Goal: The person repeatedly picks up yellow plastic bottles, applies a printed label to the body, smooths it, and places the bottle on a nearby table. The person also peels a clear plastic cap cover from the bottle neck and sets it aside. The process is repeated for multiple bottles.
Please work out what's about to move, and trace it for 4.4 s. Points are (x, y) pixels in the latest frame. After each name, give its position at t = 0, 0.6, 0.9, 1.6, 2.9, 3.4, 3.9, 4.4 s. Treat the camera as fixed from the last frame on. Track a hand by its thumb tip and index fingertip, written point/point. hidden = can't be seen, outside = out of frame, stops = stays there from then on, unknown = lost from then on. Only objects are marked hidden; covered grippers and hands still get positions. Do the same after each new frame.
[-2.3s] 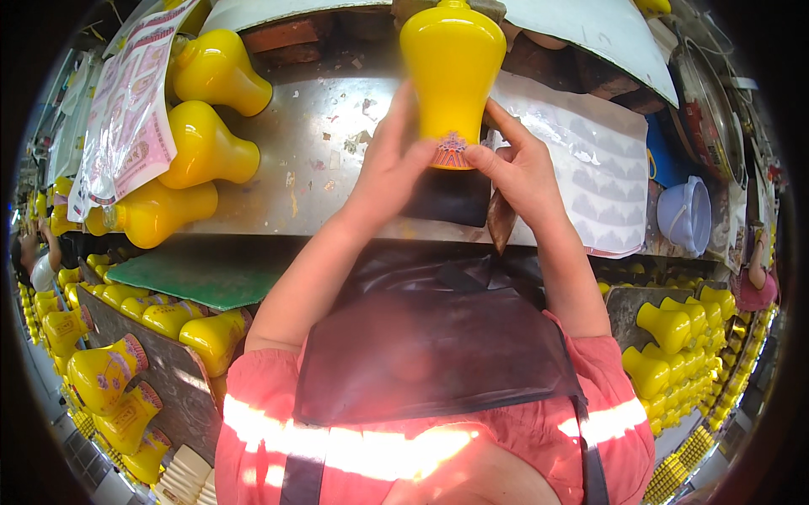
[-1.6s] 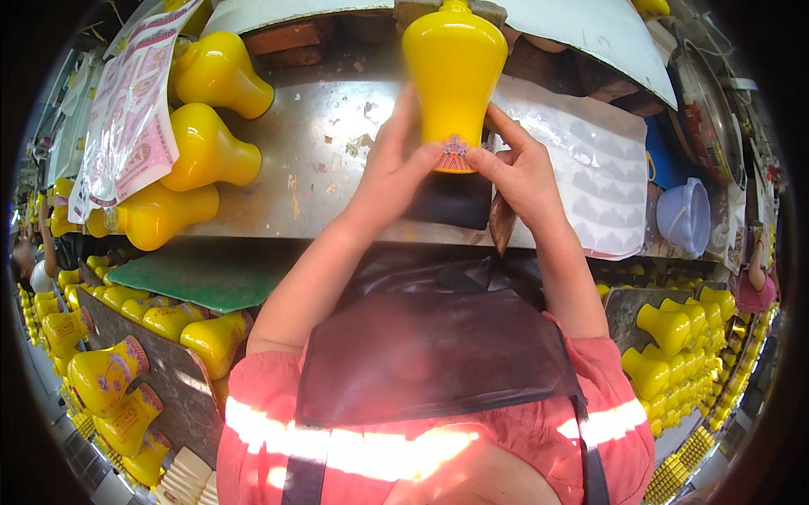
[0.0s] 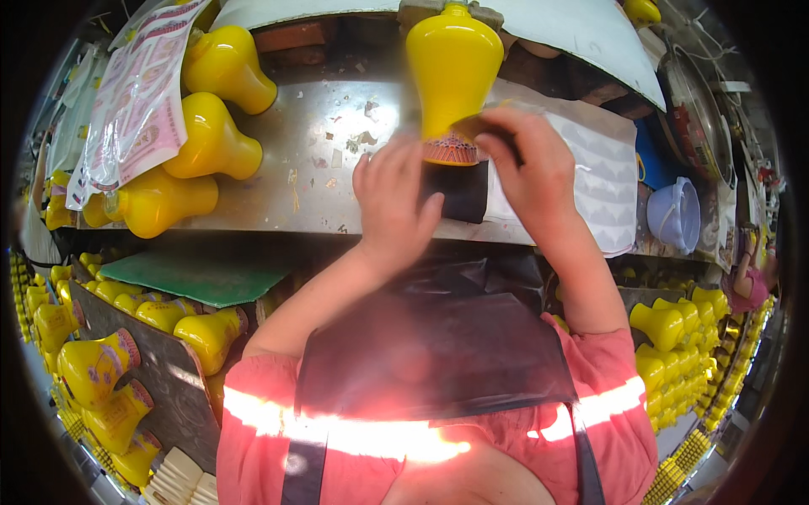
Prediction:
flat brown scraper: (475, 130) (463, 140) (490, 132) (458, 238) (489, 199) stops
left hand: (432, 196)/(419, 142) (432, 195)/(417, 135) (436, 197)/(422, 139) (434, 189)/(424, 133) (459, 170)/(455, 137) (455, 150)/(462, 92) (448, 160)/(427, 82) (447, 146)/(415, 92)
right hand: (480, 139)/(479, 118) (477, 137)/(471, 107) (498, 122)/(503, 100) (461, 186)/(483, 132) (461, 146)/(490, 87) (461, 155)/(478, 117) (474, 150)/(478, 149) (454, 148)/(461, 124)

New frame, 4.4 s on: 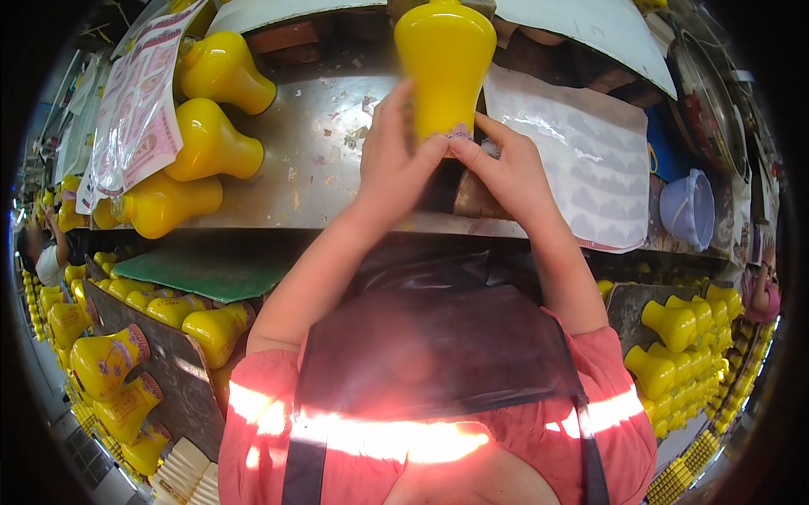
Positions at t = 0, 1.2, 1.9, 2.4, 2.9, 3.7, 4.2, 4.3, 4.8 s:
flat brown scraper: (480, 196) (480, 196) (480, 196) (480, 196) (480, 196) (480, 196) (480, 196) (480, 196) (482, 135)
left hand: (443, 139)/(409, 85) (434, 131)/(406, 72) (425, 119)/(399, 68) (432, 127)/(403, 68) (433, 126)/(403, 69) (434, 137)/(408, 81) (446, 141)/(413, 83) (448, 142)/(411, 81) (447, 151)/(406, 82)
right hand: (450, 141)/(460, 116) (461, 135)/(460, 107) (464, 129)/(455, 103) (458, 134)/(453, 106) (456, 134)/(454, 105) (462, 142)/(456, 113) (464, 141)/(458, 113) (464, 142)/(457, 115) (488, 137)/(481, 112)

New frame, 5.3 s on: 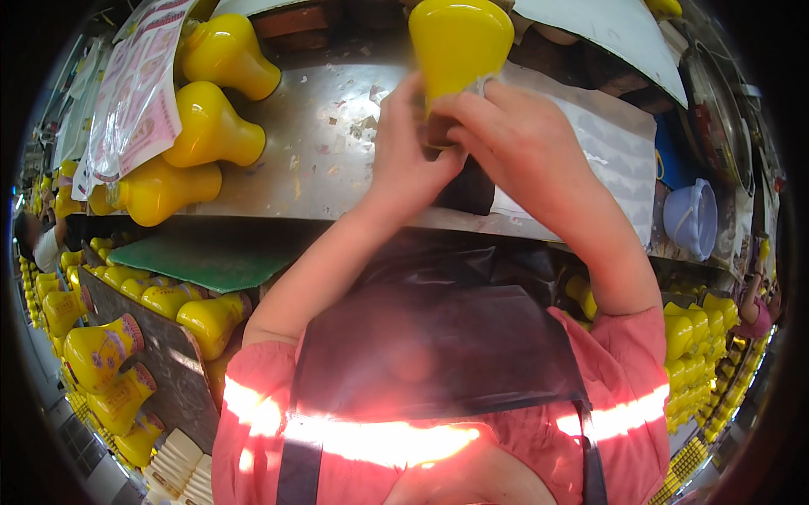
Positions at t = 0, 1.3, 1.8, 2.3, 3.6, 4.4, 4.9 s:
yellow vase-shaped bottle with patterned base label: (458, 61) (459, 59) (458, 59) (459, 52) (470, 45) (468, 54) (460, 62)
flat brown scraper: (444, 129) (501, 148) (492, 146) (481, 146) (481, 120) (488, 123) (493, 133)
left hand: (461, 148)/(422, 76) (458, 150)/(438, 67) (458, 137)/(417, 73) (455, 133)/(420, 69) (468, 112)/(432, 55) (464, 128)/(428, 69) (471, 156)/(444, 69)
right hand: (464, 127)/(450, 105) (497, 138)/(509, 115) (485, 142)/(491, 112) (480, 123)/(487, 100) (489, 96)/(495, 73) (498, 107)/(505, 81) (491, 126)/(498, 95)

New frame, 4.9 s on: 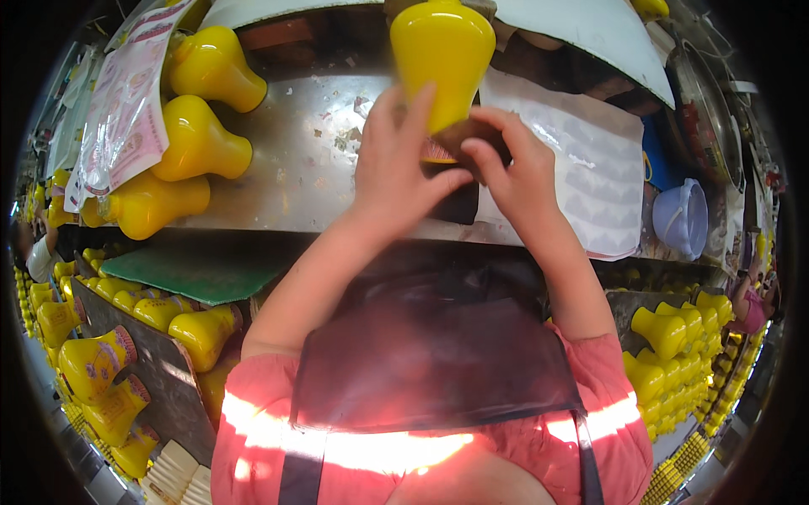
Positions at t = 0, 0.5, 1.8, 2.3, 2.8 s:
flat brown scraper: (474, 143) (496, 135) (455, 139) (496, 149) (463, 123)
right hand: (474, 135)/(480, 104) (487, 130)/(494, 103) (461, 139)/(458, 125) (492, 137)/(502, 121) (475, 123)/(475, 102)

